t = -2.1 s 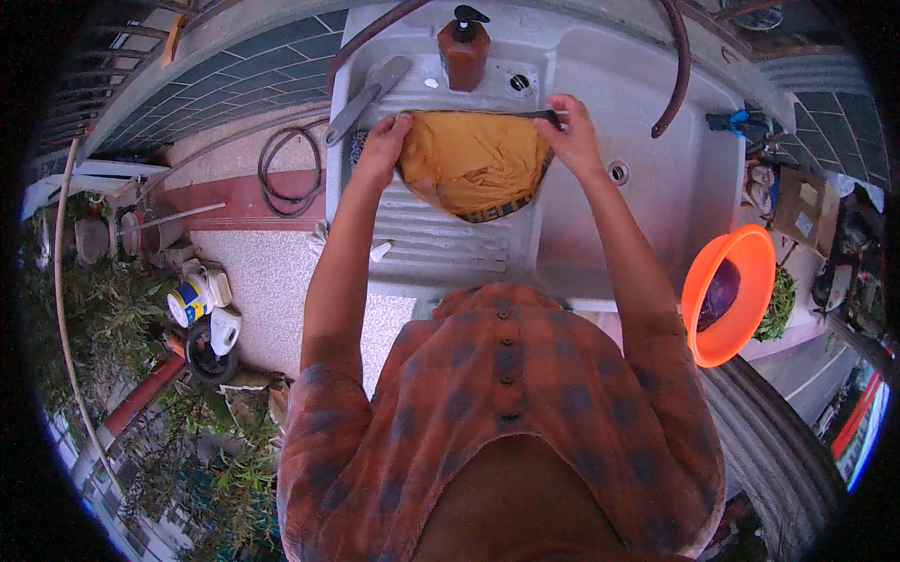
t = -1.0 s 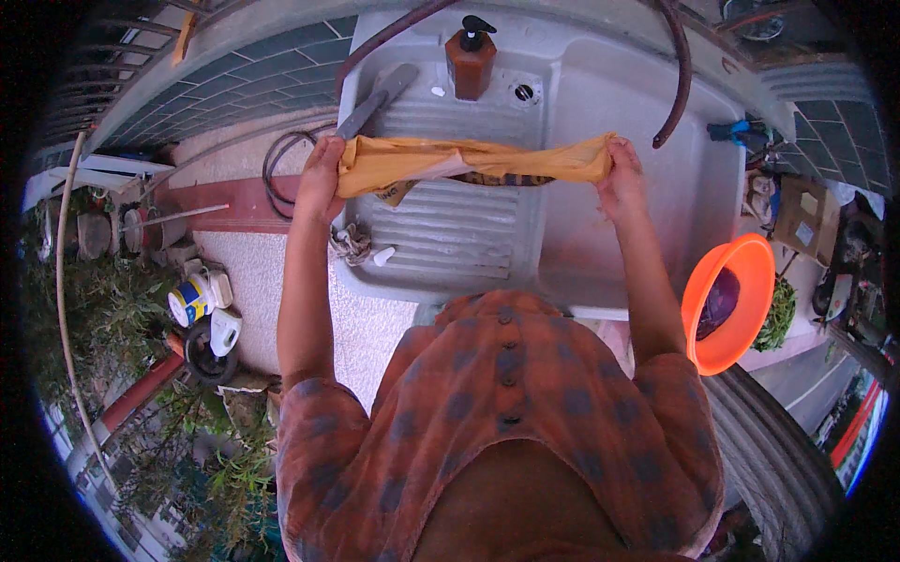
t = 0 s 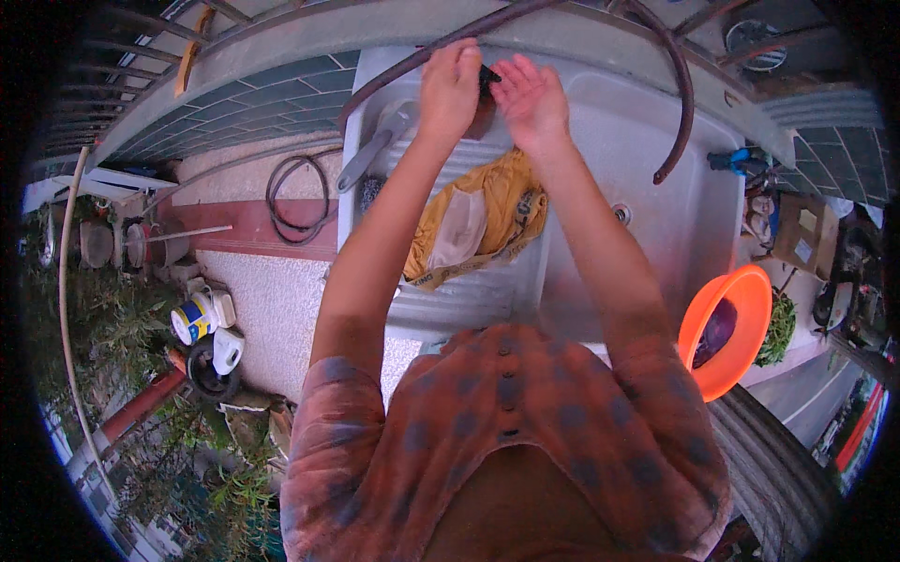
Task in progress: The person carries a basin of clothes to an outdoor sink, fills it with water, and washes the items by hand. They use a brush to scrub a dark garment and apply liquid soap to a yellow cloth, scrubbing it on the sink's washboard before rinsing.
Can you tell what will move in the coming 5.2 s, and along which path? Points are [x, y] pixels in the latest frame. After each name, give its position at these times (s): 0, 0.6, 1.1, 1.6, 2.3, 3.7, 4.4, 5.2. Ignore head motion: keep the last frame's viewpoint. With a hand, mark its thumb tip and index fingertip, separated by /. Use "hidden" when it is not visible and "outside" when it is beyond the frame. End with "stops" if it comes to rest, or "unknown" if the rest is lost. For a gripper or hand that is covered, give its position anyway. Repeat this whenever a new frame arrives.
yellow cloth with dark waistband: [475, 219] [475, 219] [475, 219] [485, 220] [488, 223] [472, 220] [480, 216] [468, 268]
left hand: [474, 64]/[473, 56] [469, 55]/[479, 53] [455, 74]/[450, 60] [440, 239]/[442, 214] [455, 218]/[451, 212] [467, 212]/[467, 179] [475, 181]/[468, 169] [461, 259]/[466, 227]
right hand: [542, 66]/[514, 58] [533, 87]/[503, 70] [548, 137]/[527, 123] [522, 223]/[533, 186] [505, 244]/[508, 222] [480, 218]/[482, 188] [486, 177]/[481, 165] [471, 261]/[475, 233]

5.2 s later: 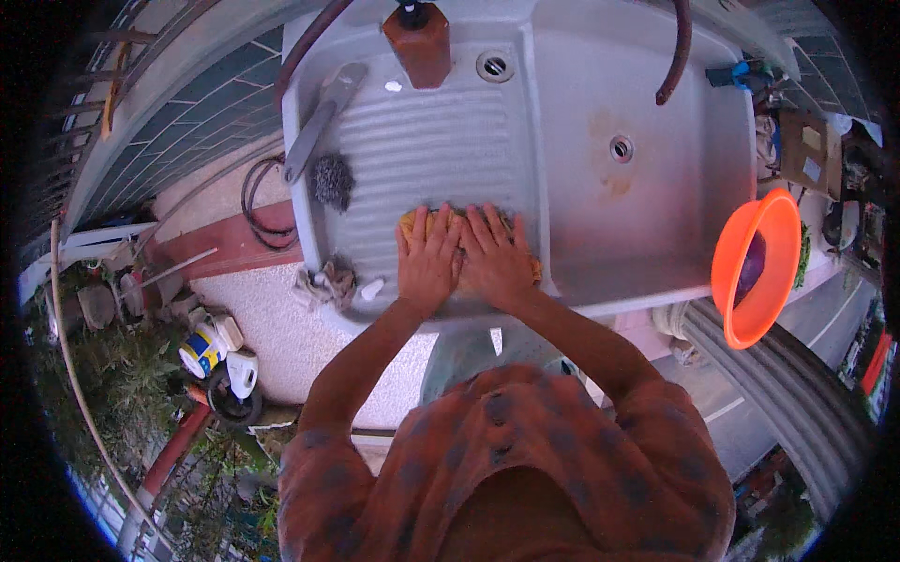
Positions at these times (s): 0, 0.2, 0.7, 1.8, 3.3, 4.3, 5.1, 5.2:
yellow cloth with dark waistband: [463, 253] [448, 162] [448, 173] [440, 146] [468, 151] [445, 150] [462, 245] [455, 193]
left hand: [453, 241]/[452, 203] [434, 134]/[427, 100] [425, 146]/[420, 110] [439, 150]/[427, 113] [439, 115]/[429, 88] [427, 130]/[423, 97] [439, 198]/[433, 156] [431, 144]/[423, 106]
right hand: [465, 241]/[463, 208] [444, 134]/[449, 100] [445, 135]/[443, 101] [442, 141]/[451, 102] [448, 92]/[451, 74] [444, 132]/[451, 94] [445, 183]/[444, 149] [439, 135]/[445, 101]

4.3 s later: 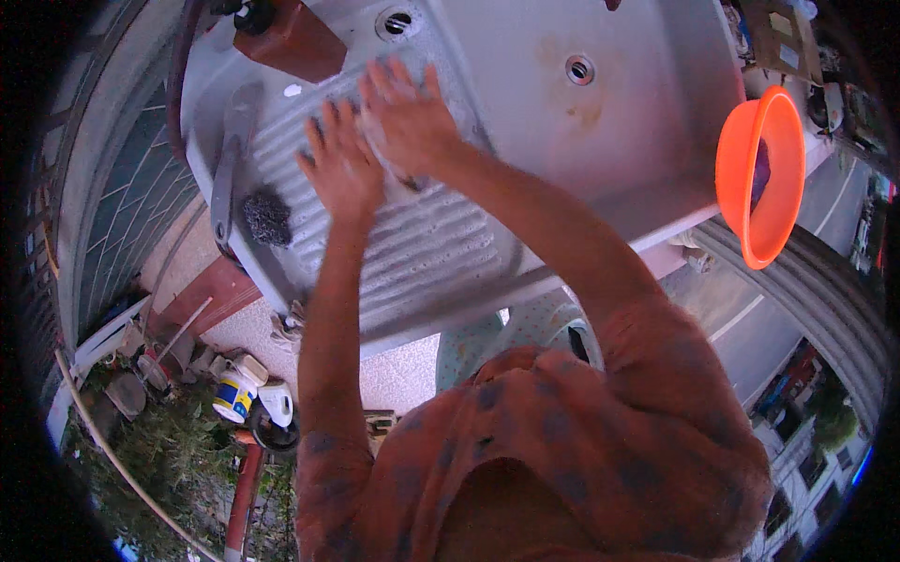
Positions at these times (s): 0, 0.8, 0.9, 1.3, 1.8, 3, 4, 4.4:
yellow cloth with dark waistband: [390, 157] [439, 247] [415, 196] [373, 172] [371, 159] [407, 210] [588, 68] [534, 64]
left hand: [364, 143]/[348, 112] [400, 206]/[380, 168] [373, 156]/[351, 121] [362, 156]/[352, 121] [364, 158]/[344, 128] [383, 216]/[378, 187] [624, 46]/[597, 44] [564, 32]/[544, 34]
right hand: [381, 140]/[374, 99] [401, 190]/[388, 156] [378, 143]/[371, 108] [368, 160]/[367, 136] [376, 161]/[365, 124] [423, 224]/[405, 189] [566, 97]/[534, 107] [494, 85]/[502, 74]

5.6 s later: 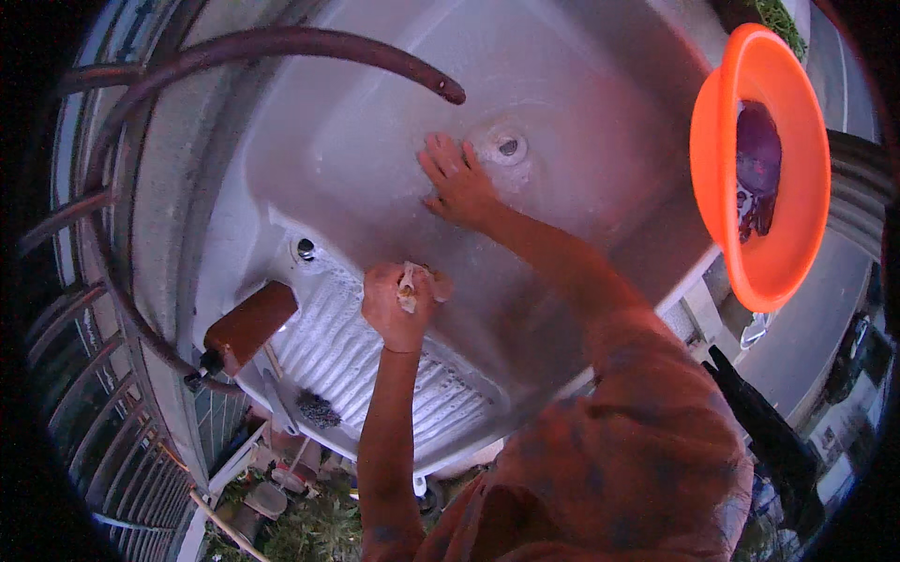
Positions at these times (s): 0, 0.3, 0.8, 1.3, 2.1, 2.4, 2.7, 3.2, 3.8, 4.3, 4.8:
yellow cloth with dark waistband: [415, 287] [418, 288] [416, 288] [415, 286] [428, 300] [432, 289] [430, 298] [436, 314] [438, 309] [435, 291] [449, 306]
left hand: [416, 270]/[402, 269] [420, 272]/[406, 271] [418, 272]/[405, 269] [416, 269]/[405, 270] [428, 281]/[415, 279] [433, 277]/[420, 273] [428, 286]/[416, 283] [438, 301]/[427, 298] [438, 293]/[425, 289] [438, 275]/[426, 274] [448, 286]/[435, 285]
right hand: [432, 198]/[428, 153] [522, 189]/[512, 156] [517, 160]/[512, 144] [497, 150]/[498, 149] outside outside outside outside outside [465, 101]/[443, 108] [402, 180]/[398, 141]

